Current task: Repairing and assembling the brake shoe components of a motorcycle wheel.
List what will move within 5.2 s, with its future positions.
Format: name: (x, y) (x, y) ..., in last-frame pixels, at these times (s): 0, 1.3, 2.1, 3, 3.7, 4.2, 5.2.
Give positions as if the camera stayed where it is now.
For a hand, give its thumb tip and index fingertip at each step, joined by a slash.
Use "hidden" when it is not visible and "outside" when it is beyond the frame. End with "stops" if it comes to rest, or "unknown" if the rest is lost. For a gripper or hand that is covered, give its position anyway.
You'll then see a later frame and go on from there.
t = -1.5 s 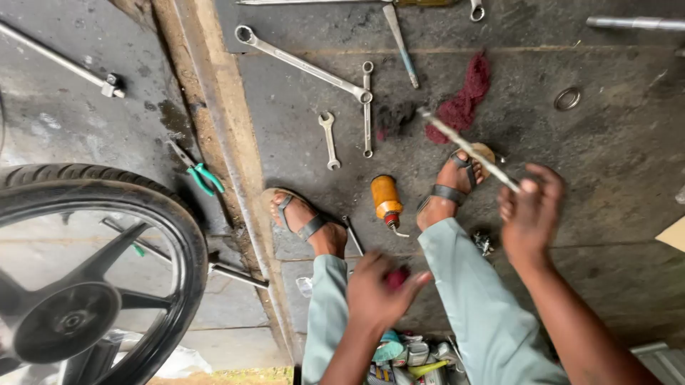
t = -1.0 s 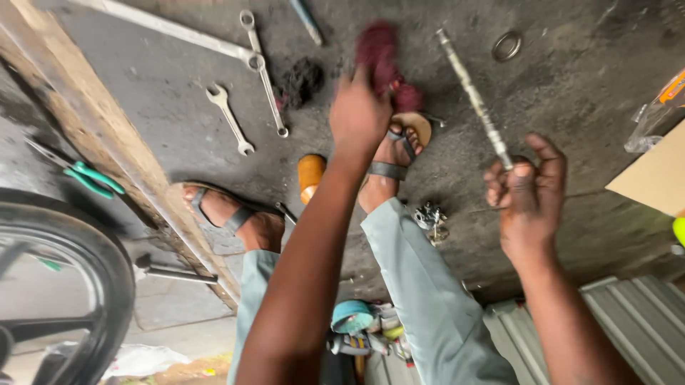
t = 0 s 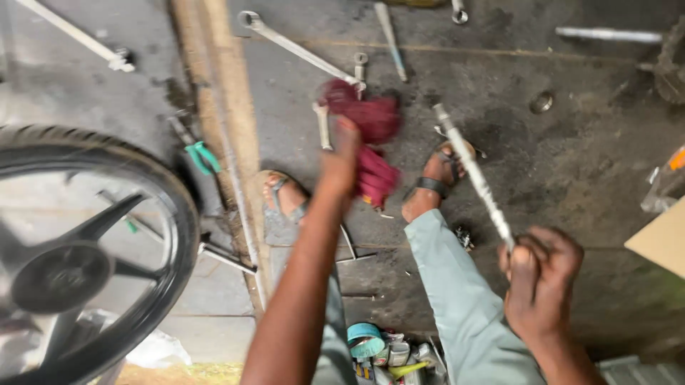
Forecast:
long steel axle bolt: (476, 180) hidden outside hidden hidden hidden hidden
dark maroon rag: (362, 110) outside stops
crimson red rag: (374, 176) outside outside stops
left hand: (353, 127)/(348, 134) outside outside outside unknown

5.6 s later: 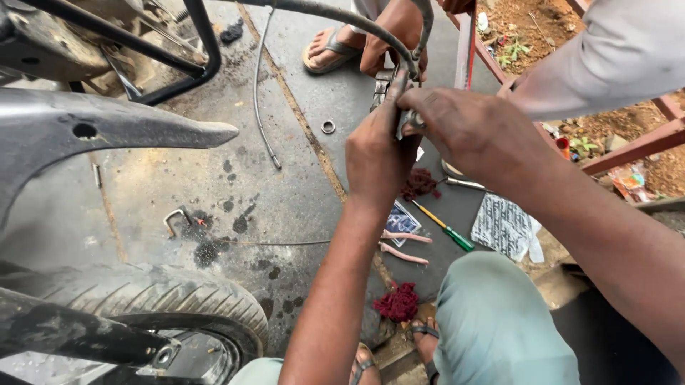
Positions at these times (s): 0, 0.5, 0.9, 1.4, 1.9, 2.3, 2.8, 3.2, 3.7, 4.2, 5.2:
long steel axle bolt: (410, 115) (391, 94) (390, 96) (375, 86) (390, 106) (411, 116) (404, 103) (402, 109) (405, 108) (371, 130) (382, 100)
pink-handled pliers: (394, 245) (394, 245) (394, 245) (394, 238) (484, 202) (495, 142) (466, 128) (468, 105) (475, 134) (607, 91) (569, 118)
left hand: (421, 114)/(398, 72) (401, 106)/(392, 88) (397, 99)/(401, 86) (395, 80)/(392, 67) (396, 107)/(394, 86) (418, 116)/(412, 101) (417, 104)/(409, 88) (409, 112)/(403, 99) (411, 105)/(404, 97) (379, 129)/(356, 108) (381, 112)/(374, 93)
right hand: (423, 128)/(409, 94) (467, 195)/(466, 187) (463, 234)/(463, 229) (414, 251)/(414, 220) (475, 221)/(480, 185) (485, 177)/(494, 138) (474, 155)/(480, 128) (469, 153)/(465, 121) (454, 152)/(444, 131) (563, 165)/(593, 149) (531, 171)/(571, 131)

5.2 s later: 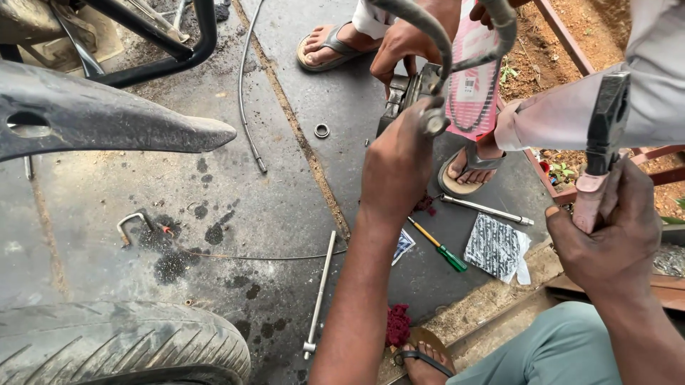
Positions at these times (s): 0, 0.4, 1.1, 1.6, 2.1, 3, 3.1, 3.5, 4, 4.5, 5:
long steel axle bolt: (433, 110) hidden hidden hidden (385, 123) (327, 202) (333, 208) (409, 195) (439, 138) (423, 135) (422, 121)
pink-handled pliers: (599, 160) (485, 154) (470, 144) (451, 161) (642, 174) (680, 253) (668, 249) (652, 245) (644, 208) (507, 151) (537, 187)
left hand: (427, 124)/(428, 101) (422, 121)/(427, 103) (420, 123)/(419, 116) (419, 130)/(424, 115) (406, 112)/(408, 100) (338, 200)/(329, 184) (348, 211)/(339, 194) (437, 176)/(425, 167) (428, 141)/(441, 121) (417, 134)/(421, 128) (419, 117)/(421, 107)
right hand: (559, 207)/(608, 174) (498, 169)/(541, 122) (498, 171)/(500, 110) (487, 176)/(509, 133) (579, 212)/(636, 172) (627, 239)/(667, 245) (615, 239)/(651, 248) (595, 245)/(654, 208) (577, 239)/(633, 211) (511, 189)/(523, 131) (531, 205)/(566, 156)

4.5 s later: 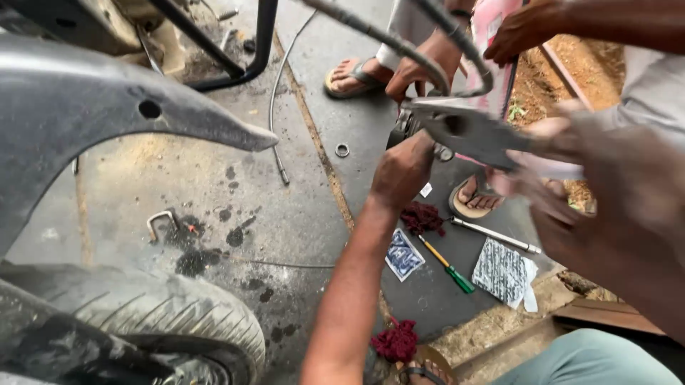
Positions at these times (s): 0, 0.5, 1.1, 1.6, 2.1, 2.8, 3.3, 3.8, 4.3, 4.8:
long steel axle bolt: (436, 145) (434, 133) (429, 137) (424, 141) (577, 237) (573, 262) (487, 190) (438, 162) (432, 155) hidden
pink-handled pliers: (508, 150) (542, 188) (457, 163) (613, 186) (672, 195) (679, 187) (665, 191) (586, 216) (469, 196) (445, 186)
left hand: (430, 145)/(433, 139) (432, 129)/(434, 120) (419, 148)/(424, 135) (426, 143)/(430, 127) (610, 265)/(623, 242) (600, 270)/(603, 256) (510, 193)/(509, 183) (442, 157)/(442, 147) (434, 159)/(436, 149) (420, 159)/(424, 139)
right hand: (513, 183)/(522, 131) (537, 206)/(566, 158) (469, 188)/(493, 138) (572, 213)/(620, 170) (624, 206)/(657, 178) (633, 200)/(669, 174) (619, 198)/(658, 164) (550, 227)/(592, 196) (493, 224)/(499, 172) (473, 195)/(476, 158)

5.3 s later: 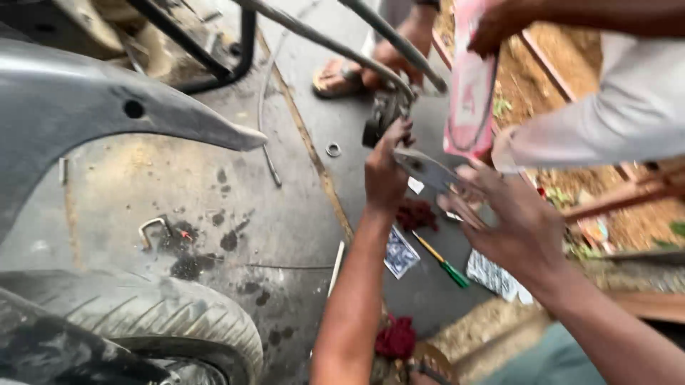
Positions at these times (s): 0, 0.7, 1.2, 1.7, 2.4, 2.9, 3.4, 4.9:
long steel axle bolt: hidden (342, 149) (347, 160) (400, 164) (418, 167) (409, 162) (415, 175) (482, 344)
pink-handled pliers: (449, 184) (661, 170) hidden hidden (632, 159) (429, 228) (440, 248) (479, 318)
left hand: (413, 137)/(411, 127) (336, 161)/(322, 148) (375, 147)/(370, 138) (429, 153)/(412, 146) (421, 154)/(412, 149) (403, 152)/(405, 138) (405, 165)/(410, 145) (469, 310)/(456, 308)
right hand: (444, 202)/(463, 166) (625, 157)/(642, 162) unknown

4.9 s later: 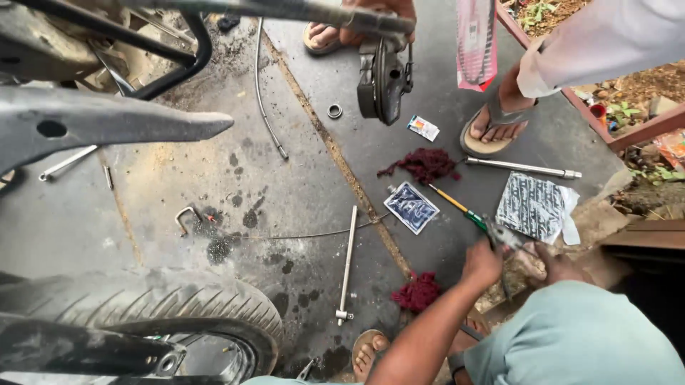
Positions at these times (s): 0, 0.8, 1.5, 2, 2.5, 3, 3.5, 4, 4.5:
long steel axle bolt: (500, 267) (480, 216) stops
pink-handled pliers: (518, 246) (489, 225) stops
round brake panel with brake shoes: (382, 80) (415, 89) (361, 240) (370, 230) (388, 230) (358, 201) (366, 248) (358, 252) (352, 253)
left hand: (503, 239)/(490, 239) (307, 157)/(301, 152) (323, 199)/(344, 192) (333, 192)/(343, 181) (348, 181)/(355, 180) (303, 187)/(346, 205) (336, 248)/(311, 227) (345, 253)/(283, 215) (342, 251)/(282, 212)
right hand: (525, 257)/(538, 215) (392, 128)/(449, 75) (394, 294)/(380, 216) (391, 291)/(379, 218) (396, 283)/(385, 212) (364, 196)/(361, 166) (382, 231)/(364, 212) (370, 244)/(360, 216) (364, 248)/(356, 218)

